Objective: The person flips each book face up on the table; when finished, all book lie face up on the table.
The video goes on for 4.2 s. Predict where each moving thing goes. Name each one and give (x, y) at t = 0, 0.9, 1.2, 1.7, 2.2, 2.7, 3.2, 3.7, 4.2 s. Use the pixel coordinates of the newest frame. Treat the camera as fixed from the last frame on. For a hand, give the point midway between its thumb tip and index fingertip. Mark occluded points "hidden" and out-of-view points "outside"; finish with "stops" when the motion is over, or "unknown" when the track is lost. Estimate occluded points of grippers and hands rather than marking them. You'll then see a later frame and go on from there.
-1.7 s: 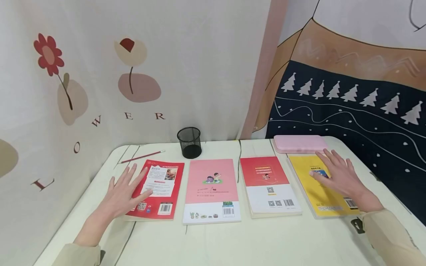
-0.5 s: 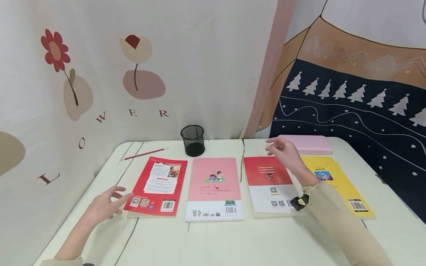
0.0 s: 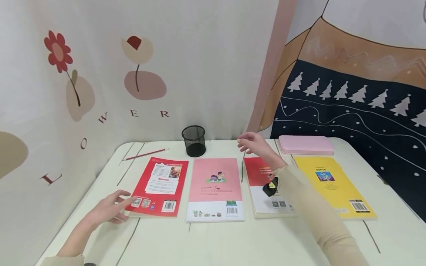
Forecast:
red illustrated storybook: (158, 187) (158, 187) (158, 187) (159, 187) (160, 187) (160, 187) (162, 188) (162, 184) (166, 180)
left hand: (125, 199) (126, 203) (127, 203) (128, 206) (128, 207) (129, 207) (130, 207) (128, 205) (130, 195)
right hand: (233, 140) (186, 157) (181, 158) (180, 161) (180, 164) (180, 163) (182, 163) (185, 160) (189, 156)

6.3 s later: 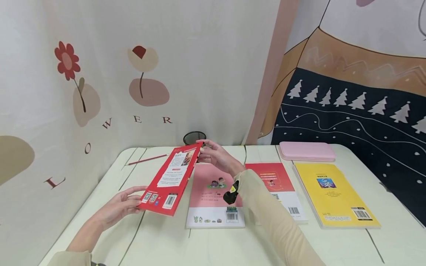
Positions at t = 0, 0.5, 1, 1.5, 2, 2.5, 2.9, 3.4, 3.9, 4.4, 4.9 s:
red illustrated storybook: (170, 178) (171, 176) (170, 173) (172, 171) (173, 168) (171, 164) (168, 161) (168, 161) (170, 173) (171, 185) (167, 187)
left hand: (137, 195) (139, 195) (140, 199) (140, 195) (137, 190) (135, 186) (132, 185) (133, 188) (125, 178) (129, 187) (127, 195)
right hand: (193, 146) (193, 145) (196, 143) (199, 143) (201, 147) (198, 157) (197, 165) (198, 163) (198, 166) (196, 162) (194, 160)

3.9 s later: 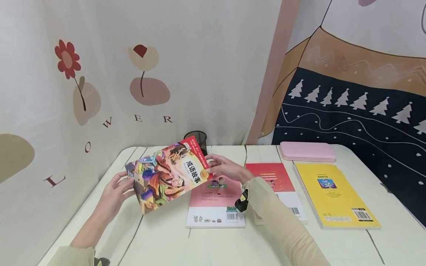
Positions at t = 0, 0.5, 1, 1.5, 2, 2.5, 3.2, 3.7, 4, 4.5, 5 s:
red illustrated storybook: (170, 173) (171, 184) (167, 186) (160, 187) (155, 193) (152, 195) stops
left hand: (125, 177) (129, 187) (127, 194) (121, 201) (118, 209) (116, 211) (117, 210) (143, 193) (163, 198) (180, 205) (188, 212)
right hand: (198, 166) (197, 161) (194, 160) (185, 160) (177, 167) (172, 171) (172, 170) (176, 169) (183, 170) (200, 170) (220, 166)

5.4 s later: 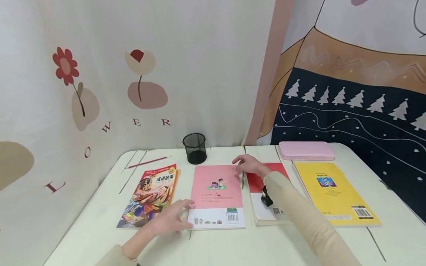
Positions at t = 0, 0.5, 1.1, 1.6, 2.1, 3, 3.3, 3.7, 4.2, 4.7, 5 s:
pink and white book: (216, 196) (216, 196) (216, 196) (216, 196) (216, 196) (216, 194) (216, 193) (216, 191) (217, 189) (219, 183) (219, 180)
left hand: (189, 215) (188, 215) (186, 217) (187, 217) (187, 217) (186, 217) (186, 216) (185, 219) (185, 218) (182, 204) (182, 201)
right hand: (227, 167) (229, 167) (229, 170) (230, 170) (230, 169) (230, 163) (230, 160) (231, 158) (235, 158) (240, 154) (241, 151)

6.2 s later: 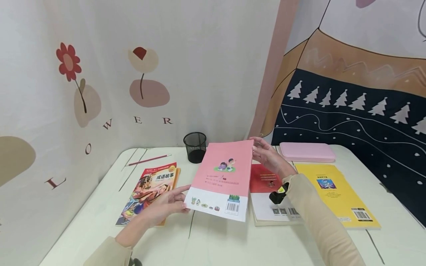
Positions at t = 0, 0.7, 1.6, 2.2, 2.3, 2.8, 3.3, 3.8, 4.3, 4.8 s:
pink and white book: (222, 179) (222, 177) (221, 174) (216, 169) (215, 169) (213, 168) (211, 168) (210, 170) (208, 171) (209, 175)
left hand: (184, 196) (185, 199) (186, 204) (183, 199) (181, 196) (183, 197) (178, 195) (175, 193) (173, 191) (172, 194)
right hand: (246, 143) (244, 139) (244, 138) (244, 136) (244, 136) (241, 136) (236, 137) (234, 143) (232, 154) (230, 157)

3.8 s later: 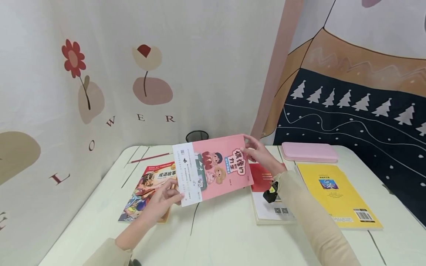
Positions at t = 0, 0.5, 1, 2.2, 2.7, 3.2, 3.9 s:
pink and white book: (212, 168) (211, 170) (211, 173) (209, 191) (207, 195) stops
left hand: (178, 191) (175, 189) (174, 192) (181, 217) (185, 223) (187, 232) (180, 208)
right hand: (236, 142) (234, 153) (233, 156) (220, 163) (216, 166) (213, 166) (224, 164)

